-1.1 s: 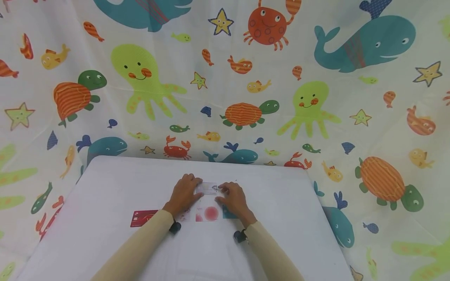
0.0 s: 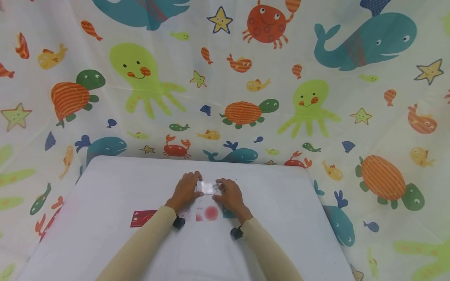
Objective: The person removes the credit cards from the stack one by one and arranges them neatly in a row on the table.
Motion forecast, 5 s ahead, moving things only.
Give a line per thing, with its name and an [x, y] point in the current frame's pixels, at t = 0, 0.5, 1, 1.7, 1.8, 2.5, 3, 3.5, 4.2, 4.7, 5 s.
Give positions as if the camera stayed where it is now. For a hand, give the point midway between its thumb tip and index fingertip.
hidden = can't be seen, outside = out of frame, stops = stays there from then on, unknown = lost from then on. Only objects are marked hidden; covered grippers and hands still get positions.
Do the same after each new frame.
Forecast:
white patterned card: [208, 188] [208, 187] [208, 187] [214, 189] [215, 189] [222, 194] [228, 199] [234, 201] [239, 204] [244, 206] [246, 207]
left hand: [199, 187] [198, 187] [200, 188] [206, 189] [207, 190] [214, 195] [220, 199] [226, 202] [231, 205] [233, 207] [234, 208]
right hand: [210, 189] [209, 188] [210, 187] [216, 189] [217, 189] [224, 194] [230, 199] [235, 202] [241, 206] [246, 208] [247, 209]

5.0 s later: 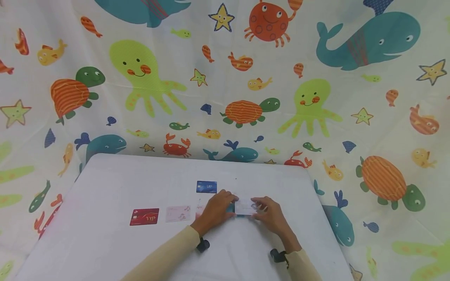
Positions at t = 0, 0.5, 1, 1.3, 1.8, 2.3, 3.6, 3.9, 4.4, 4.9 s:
white patterned card: [246, 206] [250, 208] [253, 209] [255, 210] [259, 210] stops
left hand: [234, 207] [238, 209] [242, 210] [244, 210] [247, 211] [248, 212] [244, 209] [238, 206] [226, 203] [219, 200]
right hand: [247, 208] [251, 209] [255, 211] [257, 211] [260, 212] [261, 212] [260, 207] [254, 204] [241, 200] [233, 199]

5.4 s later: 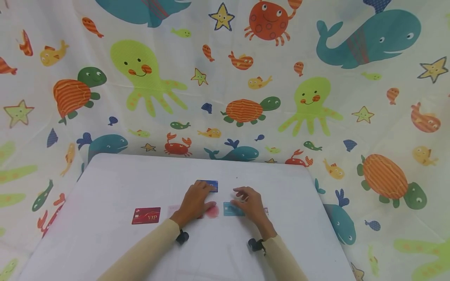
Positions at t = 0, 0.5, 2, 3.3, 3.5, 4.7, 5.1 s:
dark blue VIP card: [209, 185] [209, 185] [208, 186] [207, 187] [208, 188] [214, 190] [216, 191]
left hand: [212, 197] [206, 194] [202, 188] [202, 187] [202, 188] [209, 191] [210, 192]
right hand: [228, 195] [222, 195] [211, 190] [209, 187] [209, 187] [214, 190] [216, 192]

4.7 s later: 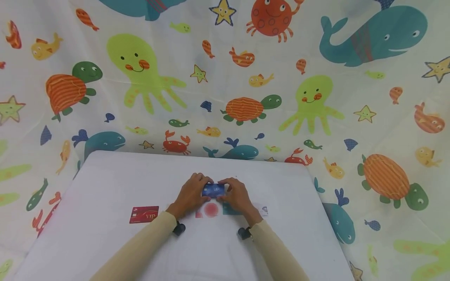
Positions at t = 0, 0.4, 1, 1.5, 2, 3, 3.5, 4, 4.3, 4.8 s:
dark blue VIP card: [214, 190] [215, 190] [220, 191] [222, 192] [225, 193] [230, 195] [234, 196] [238, 197] [241, 199] [245, 200]
left hand: [208, 190] [209, 191] [214, 192] [214, 192] [217, 195] [221, 195] [224, 195] [229, 197] [231, 198] [234, 200]
right hand: [214, 190] [215, 191] [221, 192] [223, 193] [227, 195] [232, 196] [235, 196] [241, 198] [243, 199] [246, 201]

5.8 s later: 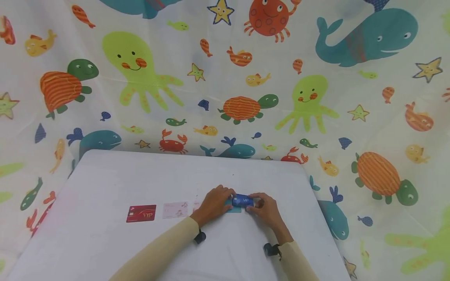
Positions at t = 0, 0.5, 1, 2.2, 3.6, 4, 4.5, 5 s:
dark blue VIP card: [243, 201] [242, 199] [247, 199] [260, 202] [274, 205] [276, 206] stops
left hand: [231, 202] [228, 202] [236, 200] [250, 201] [264, 204] stops
right hand: [245, 202] [244, 201] [249, 200] [262, 204] [277, 207] stops

